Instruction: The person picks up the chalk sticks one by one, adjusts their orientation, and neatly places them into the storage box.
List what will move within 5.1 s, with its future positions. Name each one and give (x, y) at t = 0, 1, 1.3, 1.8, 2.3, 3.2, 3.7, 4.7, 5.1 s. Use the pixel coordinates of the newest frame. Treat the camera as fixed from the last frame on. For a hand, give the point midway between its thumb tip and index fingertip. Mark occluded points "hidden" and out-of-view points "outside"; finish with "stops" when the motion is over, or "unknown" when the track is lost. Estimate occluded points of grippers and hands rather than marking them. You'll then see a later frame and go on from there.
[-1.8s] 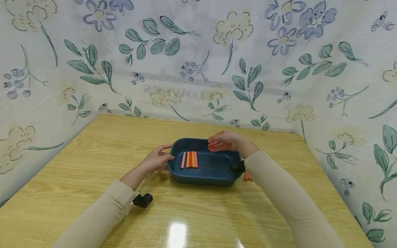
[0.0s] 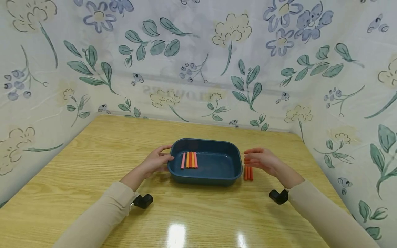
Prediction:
red chalk stick: (251, 174) (251, 174) (251, 174) (251, 172) (251, 173) (250, 162) (248, 155) (234, 146) (228, 144)
right hand: (235, 154) (245, 163) (244, 166) (240, 170) (240, 170) (240, 160) (238, 154) (225, 145) (218, 144)

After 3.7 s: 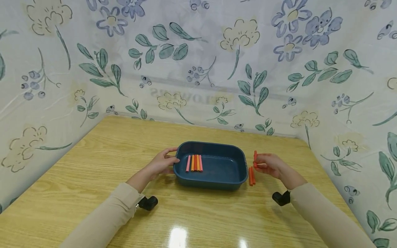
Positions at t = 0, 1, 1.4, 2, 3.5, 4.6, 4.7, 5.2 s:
red chalk stick: (255, 159) (240, 149) (234, 148) (223, 145) (204, 155) (203, 162) stops
right hand: (244, 157) (230, 148) (224, 147) (212, 144) (194, 156) (193, 162) stops

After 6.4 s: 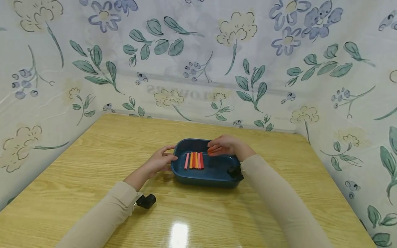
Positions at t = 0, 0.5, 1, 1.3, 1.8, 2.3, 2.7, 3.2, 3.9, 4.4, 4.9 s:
orange chalk stick: hidden hidden (252, 173) (252, 173) (252, 173) (252, 173) (252, 173) (252, 172) (251, 171) (253, 170) (252, 164)
right hand: (198, 145) (204, 145) (215, 148) (222, 150) (233, 154) (243, 159) (247, 165) (241, 169) (240, 168) (242, 163) (241, 158)

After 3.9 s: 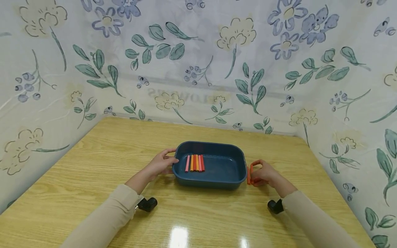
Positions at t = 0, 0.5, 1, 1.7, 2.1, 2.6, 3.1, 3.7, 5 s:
orange chalk stick: (251, 173) (253, 172) (252, 166) (247, 158) (242, 153) (234, 150) (225, 147) (215, 146) (206, 155)
right hand: (240, 170) (242, 165) (241, 160) (237, 152) (233, 148) (224, 145) (215, 143) (204, 142) (195, 154)

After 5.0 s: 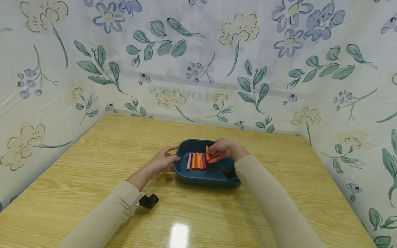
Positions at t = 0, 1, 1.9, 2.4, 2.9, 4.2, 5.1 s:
right hand: (196, 152) (197, 159) (198, 152) (198, 144) (200, 140) (227, 150) (241, 156)

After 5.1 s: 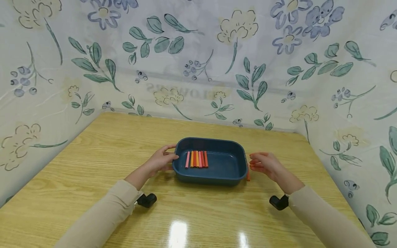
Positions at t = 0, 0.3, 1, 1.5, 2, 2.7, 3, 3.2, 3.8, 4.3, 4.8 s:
orange chalk stick: (248, 173) (248, 173) (249, 173) (249, 171) (250, 166) (248, 152) (242, 150) (238, 148) (223, 147) (216, 146) (211, 149)
right hand: (240, 155) (241, 158) (236, 169) (237, 164) (237, 157) (236, 145) (231, 144) (227, 143) (212, 142) (206, 142) (200, 145)

